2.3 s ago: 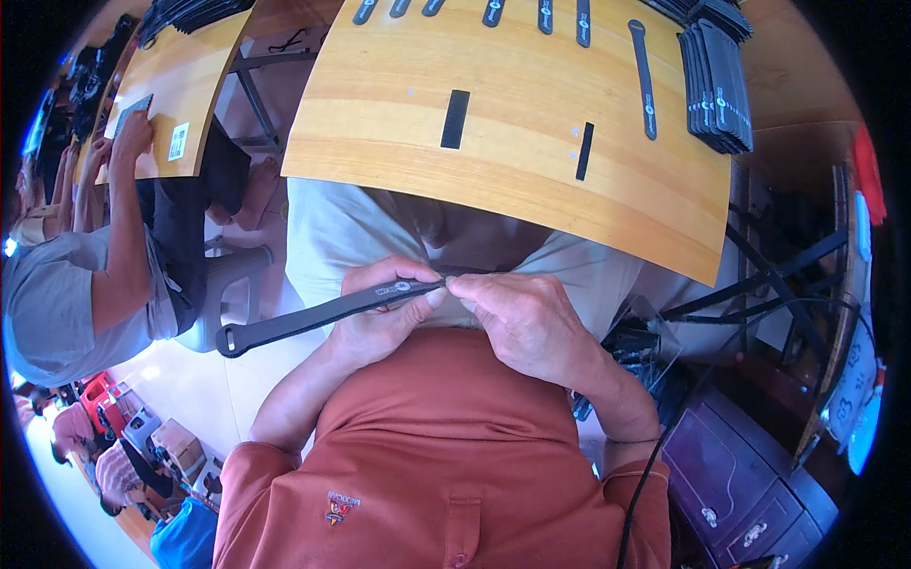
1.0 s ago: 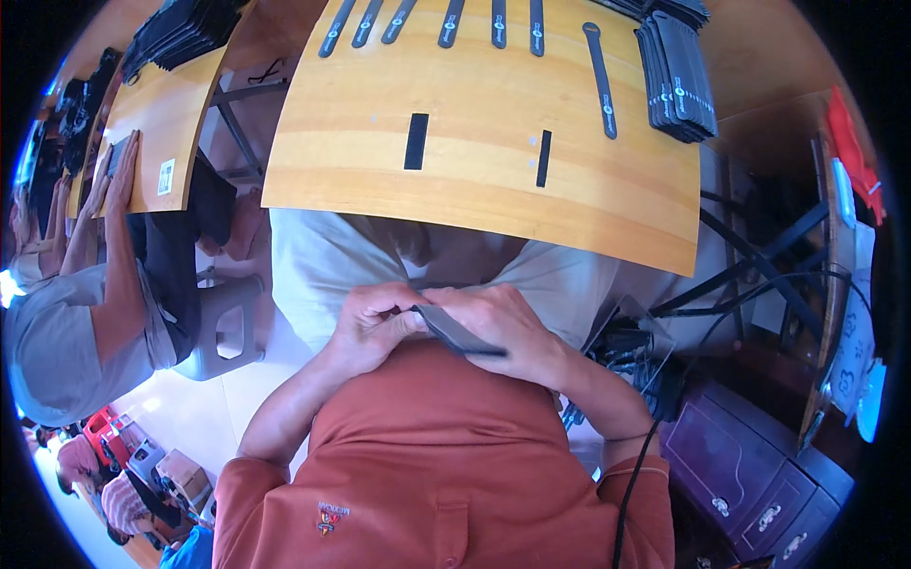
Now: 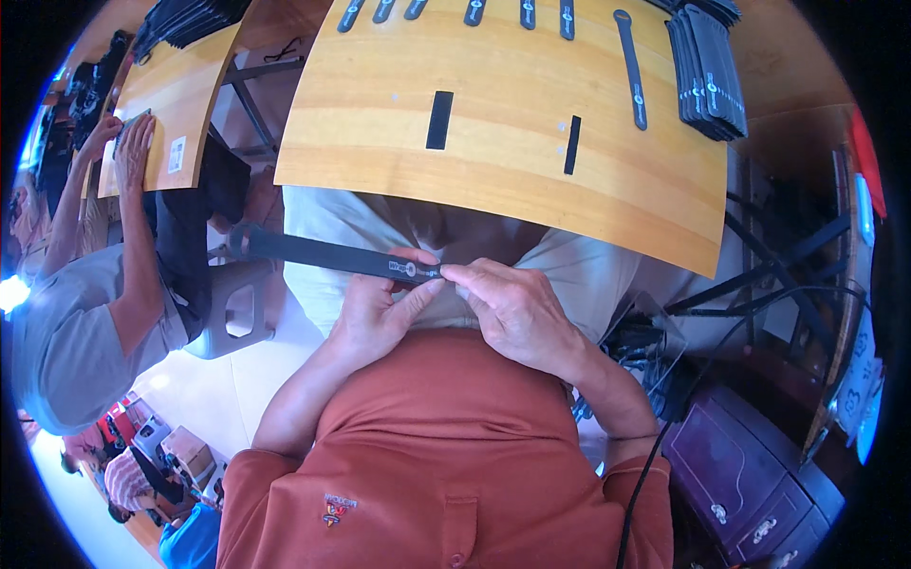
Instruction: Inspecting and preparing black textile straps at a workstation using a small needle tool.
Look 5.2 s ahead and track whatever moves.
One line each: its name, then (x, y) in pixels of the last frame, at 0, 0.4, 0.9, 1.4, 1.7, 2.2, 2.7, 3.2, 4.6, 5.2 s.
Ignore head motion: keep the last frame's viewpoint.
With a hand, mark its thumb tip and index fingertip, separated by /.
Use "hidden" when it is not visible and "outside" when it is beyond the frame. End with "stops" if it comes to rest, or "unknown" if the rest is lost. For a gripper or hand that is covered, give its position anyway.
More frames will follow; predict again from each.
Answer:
black textile strap with logo: (335, 256) (336, 243) (333, 240) (355, 222) (345, 233) (346, 230) (358, 211) (353, 252) (245, 268) (255, 254)
left hand: (437, 285)/(433, 264) (438, 293)/(436, 281) (433, 283)/(430, 281) (426, 294)/(427, 288) (421, 303)/(426, 300) (427, 307)/(429, 305) (433, 317)/(435, 311) (423, 339)/(437, 330) (323, 331)/(310, 324) (354, 289)/(327, 276)
right hand: (470, 293)/(452, 271) (477, 283)/(453, 262) (471, 284)/(450, 262) (474, 288)/(454, 272) (455, 309)/(443, 290) (449, 296)/(443, 285) (449, 298)/(450, 289) (418, 355)/(405, 307) (369, 195)/(363, 178) (400, 261)/(386, 241)

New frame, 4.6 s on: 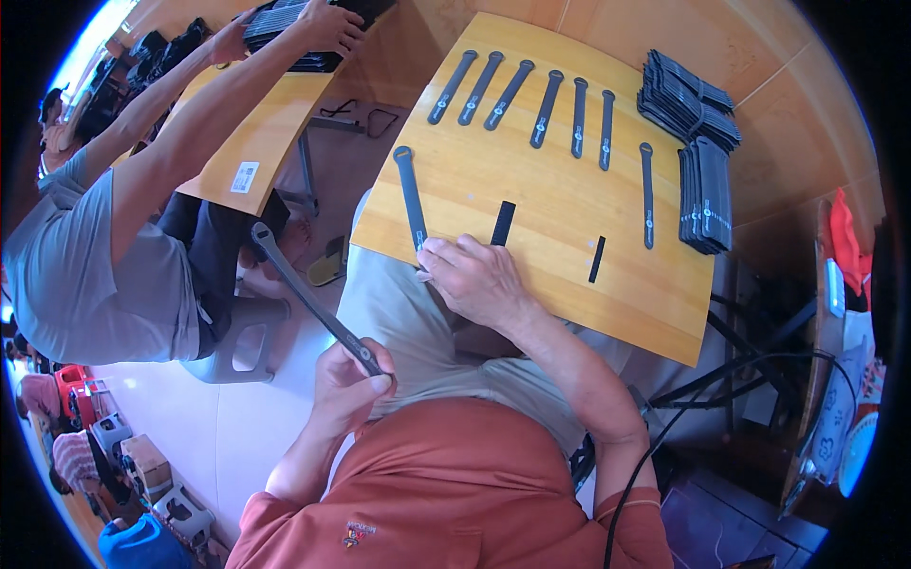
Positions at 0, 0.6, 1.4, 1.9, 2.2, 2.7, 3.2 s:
black textile strap with logo: (320, 307) (332, 298) (335, 327) (332, 369) (357, 412) (376, 425) (348, 345)
small needle tool with purple handle: hidden (439, 318) (445, 351) (446, 351) (452, 350) hidden hidden
left hand: (384, 379)/(371, 370) (416, 348)/(393, 333) (423, 352)/(394, 334) (424, 362)/(426, 347) (431, 356)/(434, 353) (434, 358)/(443, 354) (434, 358)/(434, 338)
right hand: (433, 273)/(431, 258) (462, 332)/(453, 314) (465, 361)/(460, 344) (472, 367)/(463, 349) (481, 377)/(471, 351) (482, 363)/(470, 351) (463, 363)/(461, 352)

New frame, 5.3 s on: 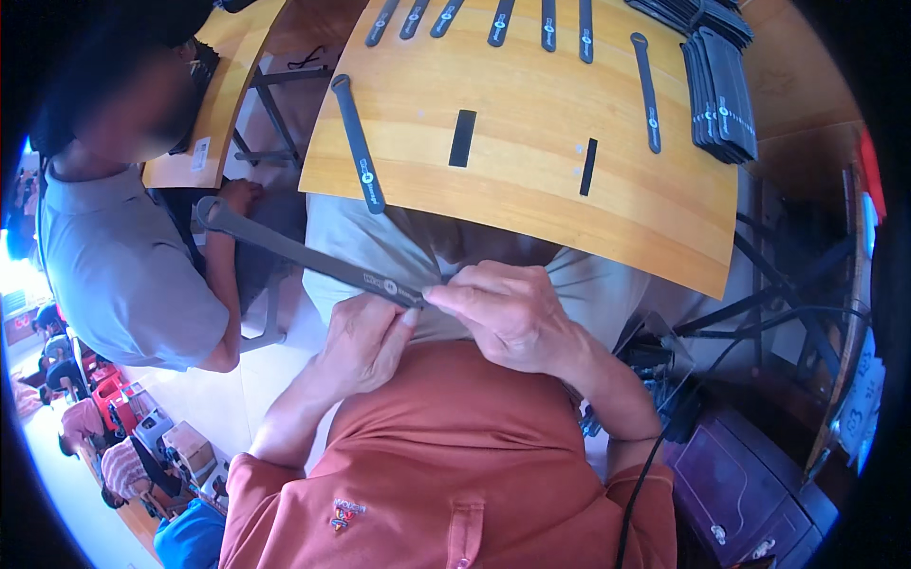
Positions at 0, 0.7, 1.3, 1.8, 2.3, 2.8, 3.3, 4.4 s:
black textile strap with logo: (310, 257) (358, 253) (377, 263) (530, 389) (412, 376) (417, 369) (429, 352) (464, 327)
black textile strap with logo: hidden hidden hidden (787, 255) (731, 255) (683, 228) (688, 232) (691, 231)
small needle tool with purple handle: hidden hidden hidden (837, 328) (798, 324) (755, 320) (710, 315) (702, 169)
left hand: (407, 306)/(406, 301) (420, 351)/(428, 339) (441, 367)/(432, 367) (424, 461)/(399, 449) (406, 422)/(395, 421) (411, 411)/(400, 411) (421, 406)/(406, 404) (456, 380)/(438, 380)
right hand: (461, 298)/(444, 285) (434, 343)/(433, 331) (456, 351)/(457, 345) (838, 290)/(827, 286) (755, 310)/(763, 309) (696, 307)/(704, 303) (701, 309)/(722, 297) (514, 336)/(515, 299)

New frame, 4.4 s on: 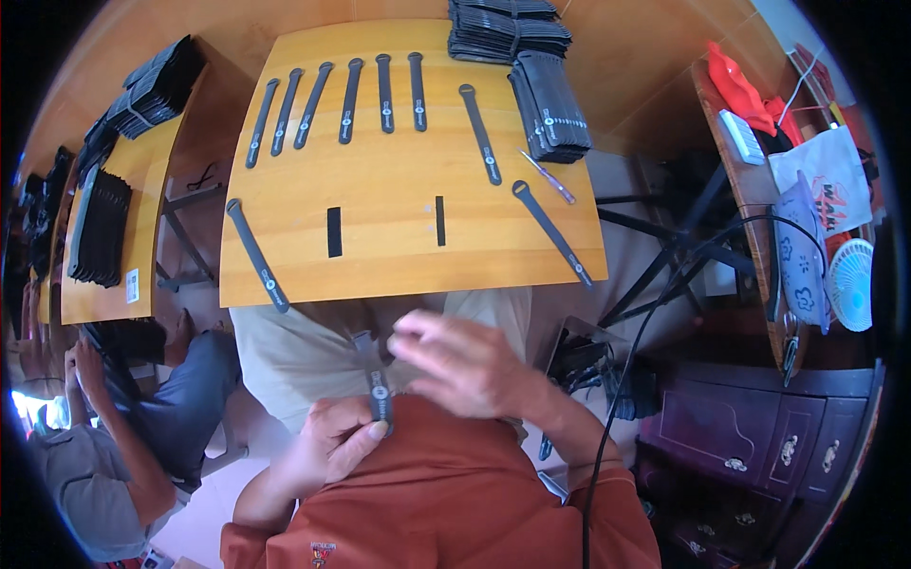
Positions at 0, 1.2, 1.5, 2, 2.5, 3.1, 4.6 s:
black textile strap with logo: (376, 381) (393, 327) (392, 294) (381, 236) (387, 216) stops
left hand: (383, 425)/(371, 430) (331, 342)/(341, 328) (325, 305)/(322, 288) (318, 241)/(322, 229) (324, 218)/(327, 211) stops
right hand: (419, 376)/(402, 345) (459, 326)/(453, 315) (458, 288)/(453, 272) (462, 228)/(460, 222) (466, 208)/(467, 202) stops

